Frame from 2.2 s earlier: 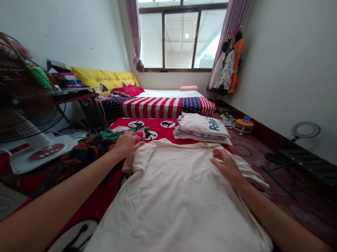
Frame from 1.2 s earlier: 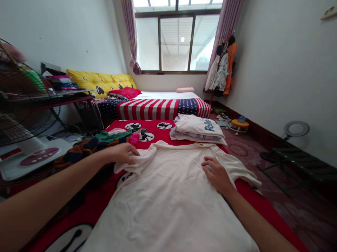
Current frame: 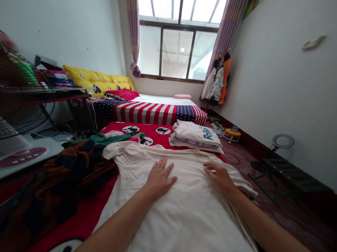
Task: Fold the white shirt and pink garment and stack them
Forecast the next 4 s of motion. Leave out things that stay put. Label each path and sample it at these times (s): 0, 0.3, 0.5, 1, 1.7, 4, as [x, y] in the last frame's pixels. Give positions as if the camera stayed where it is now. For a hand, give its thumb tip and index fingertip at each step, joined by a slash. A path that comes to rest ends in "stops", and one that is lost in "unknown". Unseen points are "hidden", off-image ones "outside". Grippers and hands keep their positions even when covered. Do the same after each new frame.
white T-shirt: [176, 200] [178, 196] [180, 193] [179, 195] [175, 207] [174, 208]
left hand: [176, 176]/[173, 164] [176, 177]/[173, 164] [176, 177]/[173, 164] [176, 177]/[174, 164] [148, 200]/[151, 179] outside
right hand: [206, 168]/[204, 166] [215, 158]/[215, 156] [215, 157]/[217, 158] [203, 169]/[200, 157] [232, 212]/[223, 197] [247, 236]/[243, 225]

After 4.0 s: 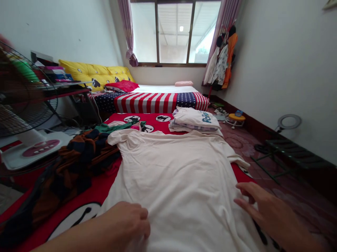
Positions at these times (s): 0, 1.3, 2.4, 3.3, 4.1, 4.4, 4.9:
white T-shirt: [175, 183] [176, 183] [178, 177] [174, 178] [179, 184] [181, 183] [174, 185]
left hand: outside/[144, 251] [138, 177]/[140, 176] [158, 137]/[157, 134] [152, 144]/[151, 137] [153, 147]/[151, 139] stops
right hand: [236, 199]/[234, 191] [230, 191]/[228, 189] [203, 140]/[203, 140] [205, 139]/[205, 138] [225, 148]/[229, 149] [234, 150]/[235, 148] [183, 151]/[187, 141]

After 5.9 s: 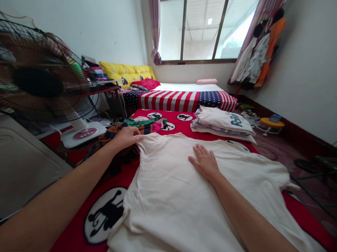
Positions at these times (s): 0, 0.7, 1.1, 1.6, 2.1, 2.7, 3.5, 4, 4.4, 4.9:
white T-shirt: [197, 190] [202, 191] [204, 193] [203, 197] [215, 196] [213, 186] [211, 185] [208, 183] [206, 181] [209, 184]
left hand: [143, 137]/[139, 138] [168, 150]/[168, 151] [146, 181]/[138, 179] [140, 202]/[133, 207] unknown
right hand: [191, 156]/[194, 147] [194, 155]/[194, 151] [191, 155]/[193, 154] [185, 168]/[180, 172] [220, 160]/[214, 156] [223, 157]/[219, 160] [217, 153]/[220, 156] [189, 137]/[189, 138] [181, 132]/[184, 134] [193, 133]/[194, 135]

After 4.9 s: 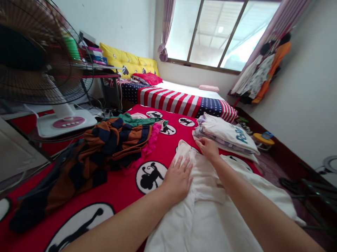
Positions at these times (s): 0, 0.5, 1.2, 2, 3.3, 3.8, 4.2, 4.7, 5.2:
white T-shirt: [210, 206] [214, 219] [223, 235] [211, 217] [217, 224] [214, 226] [219, 234] [225, 245] [214, 231]
left hand: [194, 177]/[194, 165] [195, 180]/[193, 181] outside [198, 177]/[191, 157] [214, 194]/[213, 177] [210, 180]/[206, 162] [216, 201]/[218, 178] [211, 173]/[212, 172] [196, 165]/[201, 162]
right hand: [196, 142]/[196, 144] [210, 199]/[209, 193] [224, 194]/[217, 193] [227, 172]/[226, 173] [300, 198]/[299, 198] outside/[284, 251] outside outside outside

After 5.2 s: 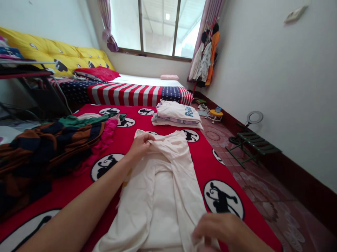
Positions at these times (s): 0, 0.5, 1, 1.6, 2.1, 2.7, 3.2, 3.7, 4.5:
white T-shirt: [163, 183] [165, 176] [165, 177] [164, 176] [164, 177] [163, 175] [166, 177] [165, 177] [164, 182]
left hand: [150, 143]/[155, 141] [160, 151]/[157, 157] [158, 155]/[161, 155] [162, 164]/[161, 165] [154, 144]/[154, 134] [157, 142]/[150, 131] [152, 148]/[158, 141] [151, 146]/[153, 139] [154, 161]/[155, 162]
right hand: [198, 245]/[195, 243] [175, 139]/[176, 136] [182, 135]/[184, 135] [162, 136]/[163, 138] [167, 135]/[167, 132] [154, 136]/[152, 131] [182, 136]/[183, 135] [183, 137]/[183, 133] [173, 166]/[170, 168]

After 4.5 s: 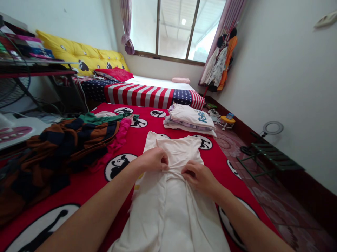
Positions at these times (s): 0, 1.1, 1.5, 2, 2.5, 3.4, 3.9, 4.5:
white T-shirt: [175, 189] [173, 186] [171, 187] [170, 192] [170, 183] [169, 150] [168, 172] [168, 173]
left hand: [167, 166]/[167, 167] [159, 143]/[164, 138] [147, 147]/[151, 140] outside/[127, 245] [140, 209]/[146, 203] [150, 156]/[150, 148] [143, 176]/[144, 167] [150, 155]/[145, 159]
right hand: [186, 173]/[183, 175] [189, 147]/[185, 144] [197, 154]/[192, 145] [239, 248]/[210, 245] unknown

